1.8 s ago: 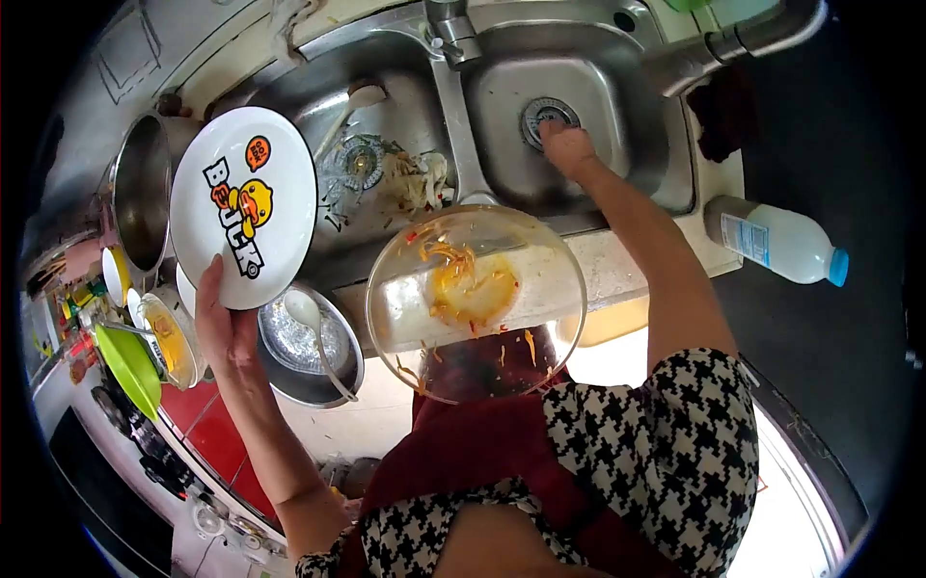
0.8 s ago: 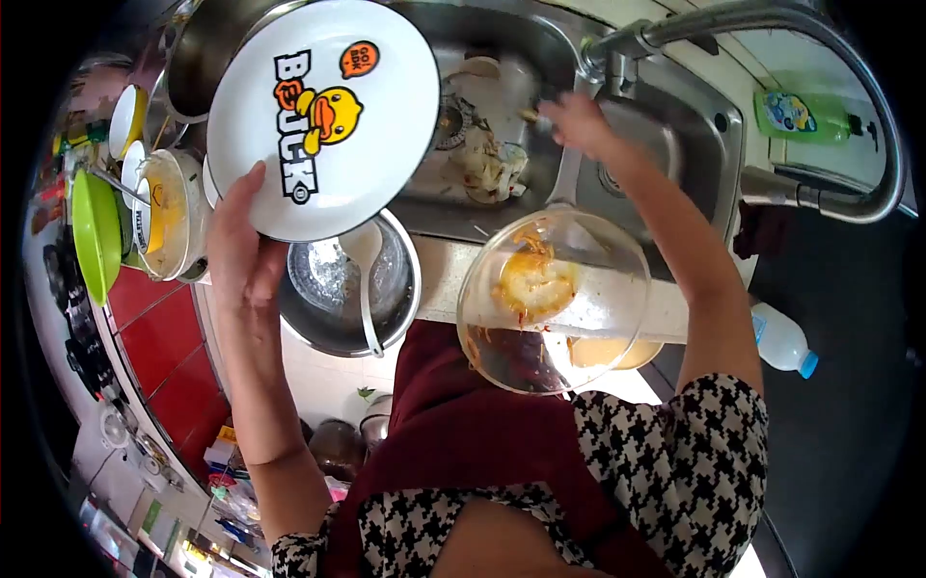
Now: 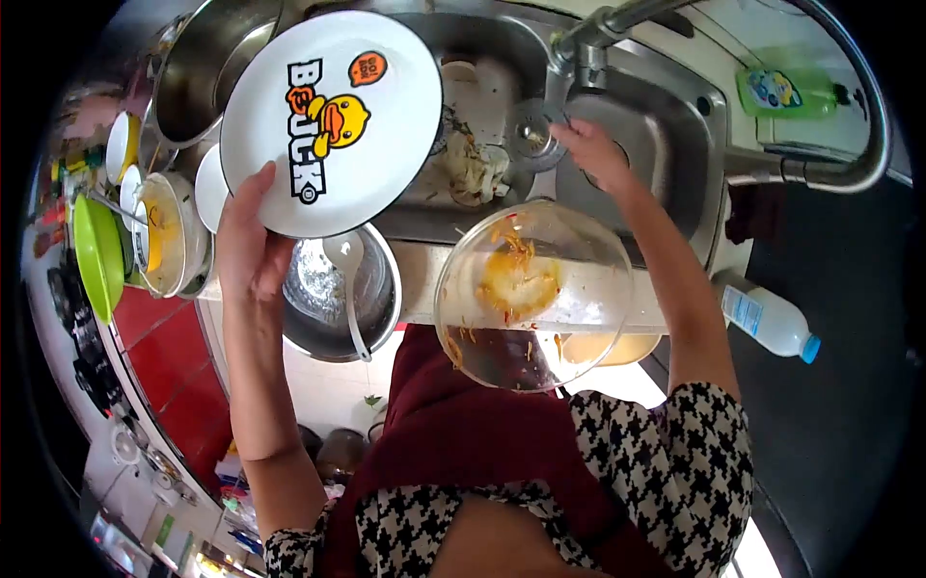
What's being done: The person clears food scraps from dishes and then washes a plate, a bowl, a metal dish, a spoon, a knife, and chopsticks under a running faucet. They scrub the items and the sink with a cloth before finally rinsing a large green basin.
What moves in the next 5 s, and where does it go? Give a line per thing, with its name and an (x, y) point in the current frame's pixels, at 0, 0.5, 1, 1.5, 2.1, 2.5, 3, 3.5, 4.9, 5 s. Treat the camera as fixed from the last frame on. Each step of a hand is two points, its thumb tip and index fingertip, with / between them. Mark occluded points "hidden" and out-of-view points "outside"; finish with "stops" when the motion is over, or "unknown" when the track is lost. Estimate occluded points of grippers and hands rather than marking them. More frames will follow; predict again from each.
white plate with duck print: (331, 123) (389, 110) (415, 109) (437, 115) (437, 117) (423, 118) (430, 125) (500, 124) (639, 164) (639, 164)
metal sink strainer: (534, 134) (639, 158) (614, 166) (615, 167) (615, 166) (627, 175) (627, 175) (627, 175) hidden hidden
curved steel faucet: (861, 173) (861, 173) (861, 173) (861, 173) (861, 173) (861, 173) (856, 215) outside outside outside
large clear glass bowl: (532, 295) (532, 295) (532, 295) (532, 295) (532, 295) (532, 295) (532, 295) (532, 295) (531, 261) (529, 232)
left hand: (269, 169)/(281, 153) (302, 149)/(309, 137) (316, 146)/(320, 132) (349, 147)/(356, 132) (355, 150)/(362, 131) (340, 152)/(347, 136) (362, 146)/(368, 125) (421, 141)/(428, 127) (461, 237)/(476, 194) (450, 225)/(462, 185)
right hand: (553, 127)/(556, 143) (630, 171)/(637, 162) (618, 186)/(627, 180) (632, 179)/(640, 164) (595, 197)/(604, 163) (730, 190)/(739, 180) (753, 187)/(769, 159) (445, 140)/(458, 60) (574, 78)/(582, 50) (541, 46)/(564, 13)

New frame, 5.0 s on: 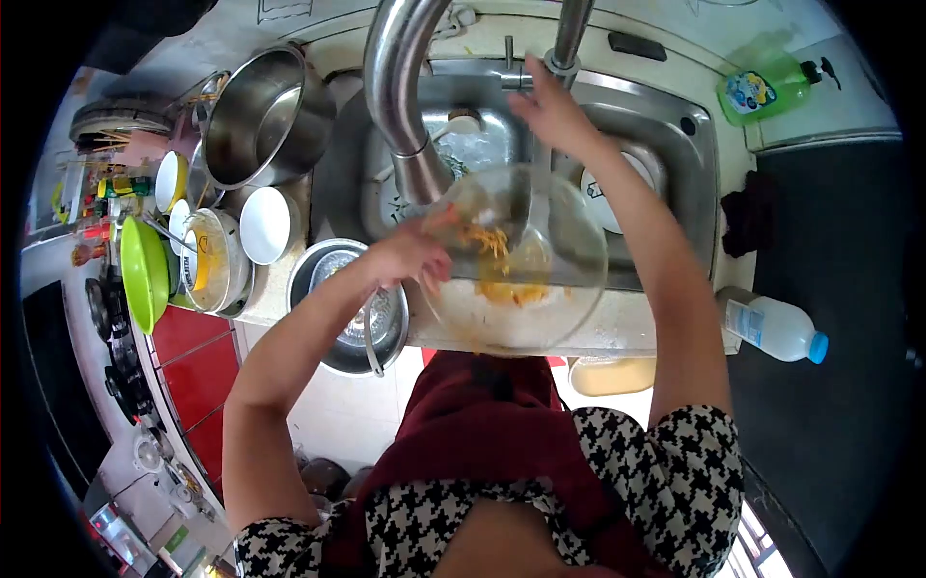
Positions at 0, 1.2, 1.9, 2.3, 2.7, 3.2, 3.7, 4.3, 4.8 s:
large clear glass bowl: (514, 260) (467, 197) (461, 205) (443, 158) (414, 134) (452, 146) (426, 179) (459, 194) (421, 178)
left hand: (443, 255)/(456, 224) (428, 195)/(444, 197) (399, 210)/(420, 186) (373, 167)/(376, 124) (378, 157)/(374, 142) (401, 176)/(407, 153) (370, 149)/(383, 126) (415, 166)/(429, 136) (355, 165)/(360, 162)
right hand: (512, 97)/(529, 63) (479, 187)/(527, 185) (537, 185)/(540, 173) (488, 188)/(494, 163) (488, 155)/(503, 115) (509, 175)/(525, 146) (460, 189)/(473, 175) (468, 166)/(476, 144) (484, 205)/(482, 180)

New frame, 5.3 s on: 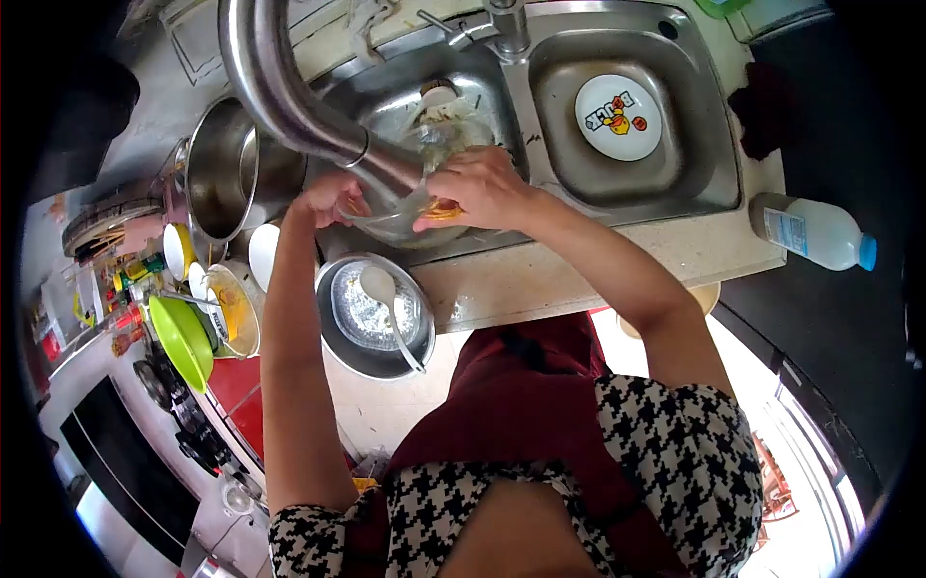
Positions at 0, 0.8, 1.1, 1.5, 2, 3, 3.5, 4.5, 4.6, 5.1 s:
large clear glass bowl: (420, 185) (449, 140) (607, 96) (628, 114) stops
small steel bowl: (373, 315) (373, 315) (373, 315) (373, 315) (373, 315) (377, 306) (393, 203) (437, 188) (430, 192) (430, 162)
white plastic spoon: (389, 311) (389, 311) (389, 311) (389, 311) (389, 311) (391, 307) (394, 174) (437, 163) (437, 159) (443, 131)
small clear patterned plate: (375, 303) (375, 303) (375, 303) (375, 303) (375, 303) (382, 294) (400, 188) (443, 196) (438, 195) (433, 173)
left hand: (358, 183)/(371, 184) (368, 138)/(397, 129) (411, 168)/(415, 154) (506, 183)/(487, 169) (485, 162)/(484, 145) (369, 340)/(363, 319) (388, 248)/(373, 225) (407, 224)/(396, 207) (404, 226)/(396, 209) (418, 208)/(412, 193)
right hand: (427, 225)/(454, 194) (532, 94)/(523, 124) (678, 64)/(666, 99) (615, 93)/(641, 104) (583, 141)/(602, 143) (401, 202)/(403, 174) (425, 196)/(410, 178) (449, 191)/(460, 146) (447, 189)/(460, 148) (455, 157)/(455, 123)

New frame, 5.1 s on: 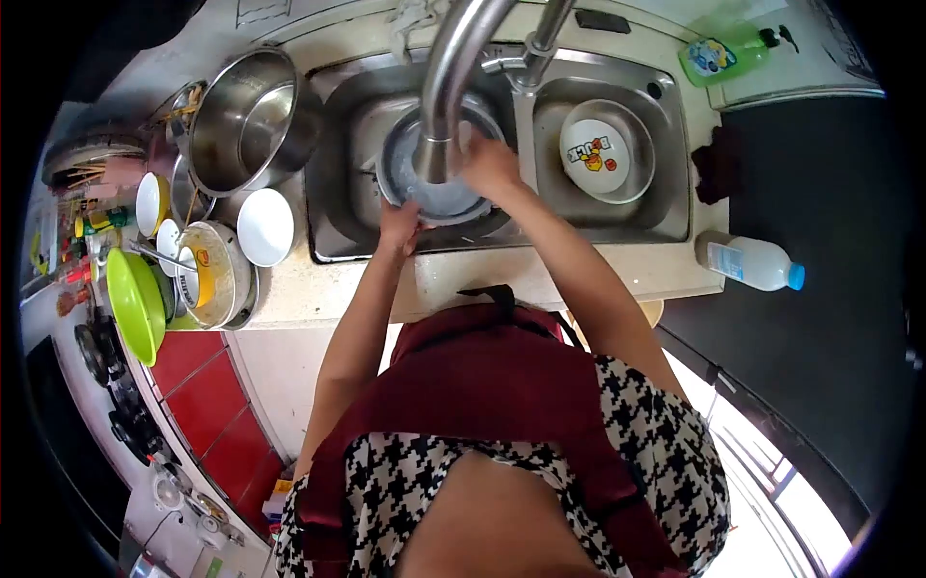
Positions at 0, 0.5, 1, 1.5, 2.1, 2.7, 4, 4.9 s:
small steel bowl: (438, 163) (457, 175) (467, 182) (432, 194) (408, 178) (359, 154) (616, 157) (605, 141)
white plastic spoon: (466, 139) (634, 162) (593, 209) hidden hidden (628, 191) hidden hidden
small clear patterned plate: (438, 173) (588, 151) (568, 185) (568, 197) (568, 197) (568, 197) (568, 197) hidden
small white bowl: (266, 227) (266, 227) (266, 227) (266, 227) (266, 227) (266, 227) (266, 227) (417, 196)
left hand: (417, 203)/(411, 188) (424, 201)/(419, 189) (417, 194)/(448, 159) (382, 209)/(383, 169) (369, 196)/(359, 178) (309, 191)/(297, 150) (276, 243)/(311, 243) (406, 193)/(397, 181)
right hand: (466, 163)/(471, 134) (633, 166)/(636, 140) (597, 201)/(596, 188) (593, 190)/(605, 181) (576, 98)/(596, 106) (474, 158)/(471, 155) (640, 171)/(662, 174) (447, 188)/(451, 185)

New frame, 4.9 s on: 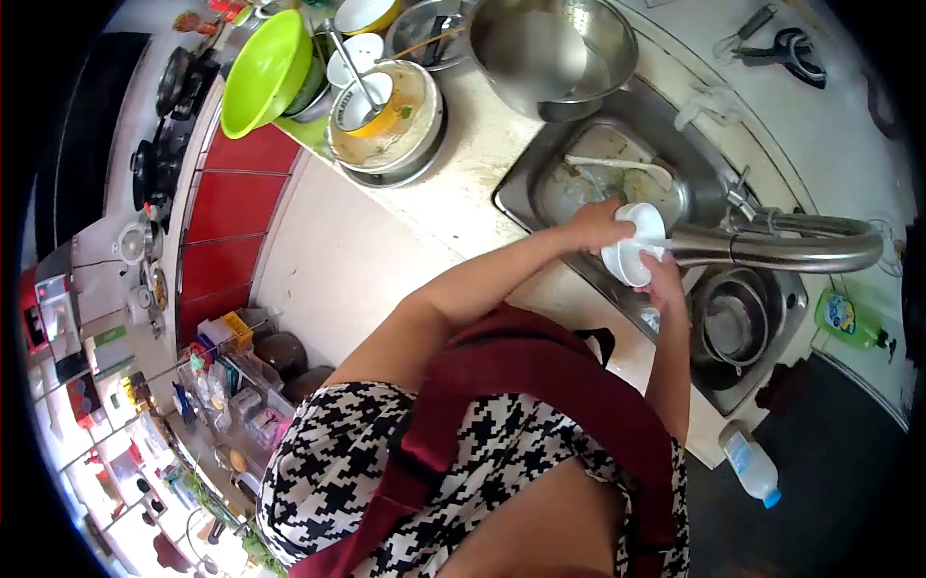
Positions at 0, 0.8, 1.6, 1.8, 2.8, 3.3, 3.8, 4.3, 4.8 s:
small white bowl: (634, 243) (743, 289) (731, 304) stops
long-handled white dish brush: (622, 165) (622, 165) (629, 174) (620, 171) (691, 144) (735, 148) (728, 163) (761, 148) (747, 165)
left hand: (624, 230)/(616, 210) (601, 218)/(609, 198) (596, 189)/(603, 171) (602, 185)/(599, 185) (570, 214)/(564, 209) (582, 189)/(576, 183) (484, 187)/(489, 202) (338, 162)/(348, 164) (320, 138)/(322, 137)
right hand: (644, 251)/(641, 248) (741, 304)/(766, 292) (731, 333)/(740, 332) (705, 309)/(723, 303) (735, 122)/(731, 125) (777, 144)/(792, 151) (770, 151)/(769, 160) (797, 154)/(792, 158) (790, 170)/(785, 175)

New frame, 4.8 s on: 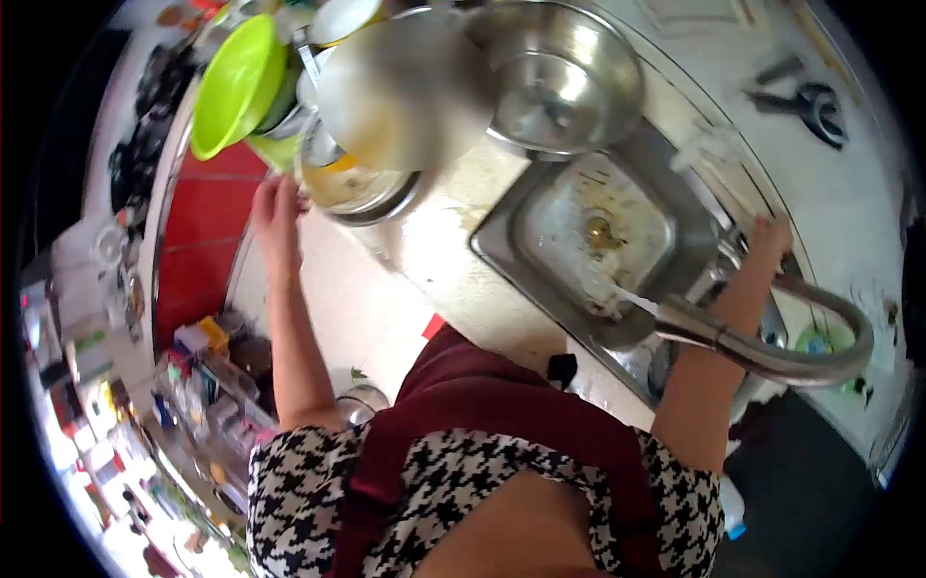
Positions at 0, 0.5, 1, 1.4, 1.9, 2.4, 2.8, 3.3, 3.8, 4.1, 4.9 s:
yellow duck bowl with white interior: (342, 142) (341, 133) (330, 121) (490, 249) (609, 281) (721, 348) (709, 337) (710, 347) stops
steel ladle: (310, 64) (320, 90) (281, 84) (443, 203) (594, 245) (630, 272) (612, 298) (647, 352) (721, 363) (701, 350) (714, 354)
textured clear glass dish: (353, 173) (353, 173) (353, 173) (353, 173) (353, 173) (353, 173) (353, 173) (353, 173) (353, 173) (353, 149) (342, 173)
left hand: (287, 181)/(290, 177) (325, 150)/(307, 151) (307, 144)/(296, 122) (453, 260)/(471, 191) (603, 248)/(615, 259) (642, 286)/(647, 274) (607, 295)/(617, 295) (642, 321)/(657, 309) (353, 215)/(384, 228) (336, 186)/(376, 204) (324, 236)/(335, 219)
right hand: (783, 212)/(777, 217) (758, 195)/(764, 201) (755, 258)/(761, 246) (619, 352)/(626, 335) (626, 300)/(634, 292) (705, 355)/(741, 363) (722, 350)/(726, 356) (629, 366)/(646, 341) (697, 392)/(713, 384) (695, 380)/(715, 371) (654, 319)/(670, 303)

